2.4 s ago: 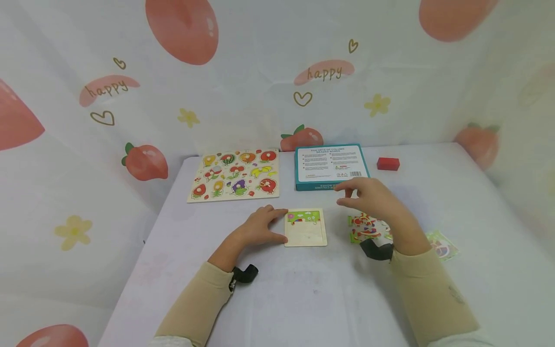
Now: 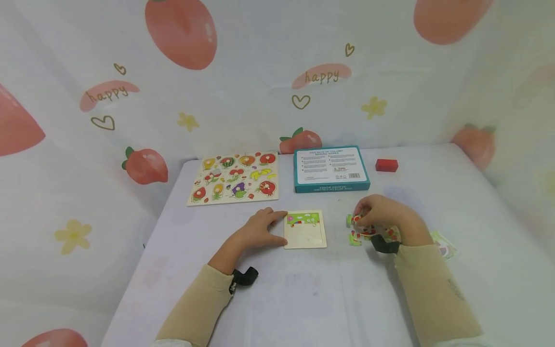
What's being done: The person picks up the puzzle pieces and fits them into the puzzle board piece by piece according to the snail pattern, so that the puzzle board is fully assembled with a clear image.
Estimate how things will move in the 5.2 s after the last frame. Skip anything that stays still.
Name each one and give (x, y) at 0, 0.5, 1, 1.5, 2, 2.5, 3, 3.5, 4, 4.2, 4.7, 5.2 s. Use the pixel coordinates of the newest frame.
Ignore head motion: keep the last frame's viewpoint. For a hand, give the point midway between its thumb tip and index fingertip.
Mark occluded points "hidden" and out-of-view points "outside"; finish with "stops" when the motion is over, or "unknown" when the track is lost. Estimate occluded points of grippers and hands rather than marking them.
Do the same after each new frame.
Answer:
green and red edge puzzle piece: (355, 220) (364, 202) (365, 191) (364, 186) (354, 189) (338, 191) (316, 200) (301, 210) (295, 218) (294, 220) (293, 228) (294, 227)
right hand: (355, 224) (364, 208) (366, 197) (366, 191) (357, 194) (340, 196) (316, 204) (300, 213) (293, 220) (292, 224) (292, 230) (294, 231)

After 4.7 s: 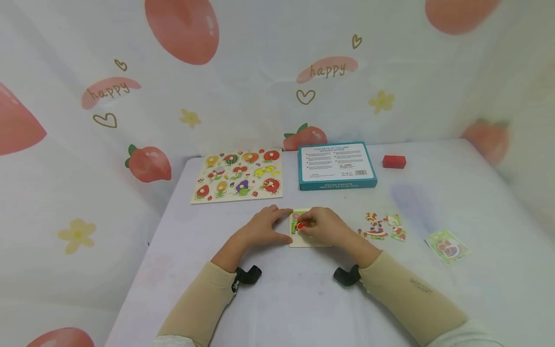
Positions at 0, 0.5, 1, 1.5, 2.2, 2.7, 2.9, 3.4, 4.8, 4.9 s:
right hand: (297, 229) (299, 230) (300, 233) (303, 221) (327, 201) (350, 191) (357, 191) (371, 200) (374, 222) (374, 222)

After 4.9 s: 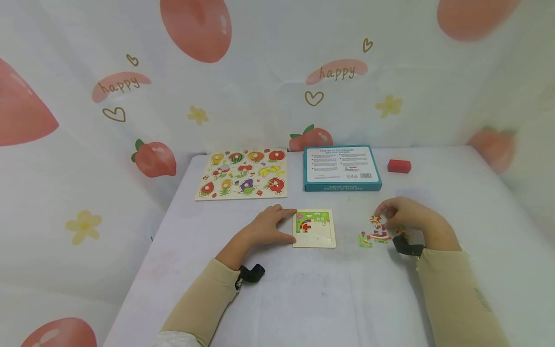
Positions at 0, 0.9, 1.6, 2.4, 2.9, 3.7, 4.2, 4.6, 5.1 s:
red and yellow striped puzzle piece: (376, 221) (379, 219) (384, 203) (385, 187) (364, 188) (328, 203) (316, 213) (314, 218) (313, 226)
right hand: (378, 225) (380, 226) (386, 208) (389, 192) (368, 191) (331, 205) (318, 213) (315, 220) (314, 228)

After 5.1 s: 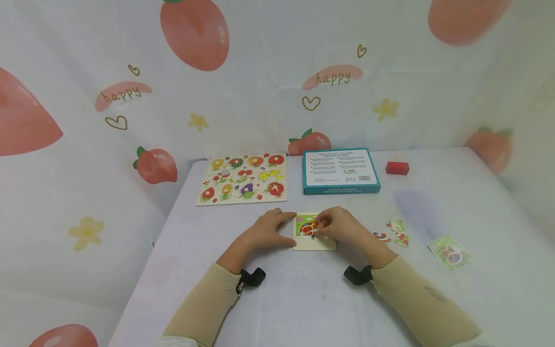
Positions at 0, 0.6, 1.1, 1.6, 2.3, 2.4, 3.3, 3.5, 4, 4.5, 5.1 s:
right hand: (314, 230) (314, 233) (308, 234) (309, 237) (314, 224) (317, 220) (352, 203) (363, 199) (389, 200) (404, 205) (400, 229)

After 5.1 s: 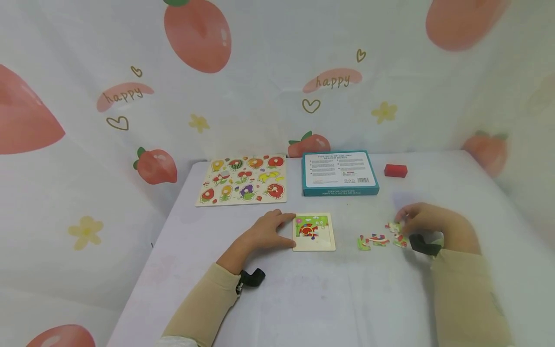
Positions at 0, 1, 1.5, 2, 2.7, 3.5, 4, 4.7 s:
pale green and white edge puzzle piece: (394, 227) (391, 213) (391, 200) (389, 193) (372, 197) (332, 220) (323, 230) (323, 230)
right hand: (399, 230) (397, 218) (397, 204) (396, 198) (380, 204) (339, 224) (327, 233) (318, 234)

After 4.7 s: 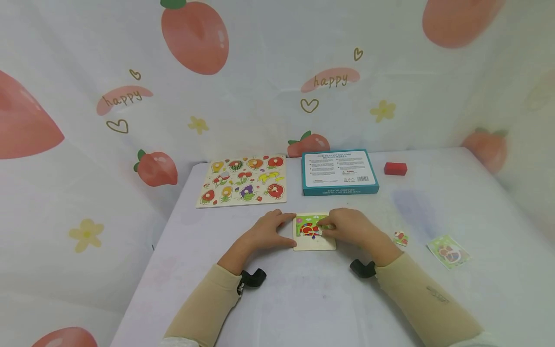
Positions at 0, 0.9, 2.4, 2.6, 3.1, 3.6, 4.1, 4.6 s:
green corner puzzle piece: (364, 243) (364, 243) (364, 243) (364, 243) (364, 243) (364, 243) (362, 242) (370, 230)
right hand: (319, 234) (321, 236) (340, 213) (347, 210) (364, 216) (362, 244) (361, 246) (369, 232)

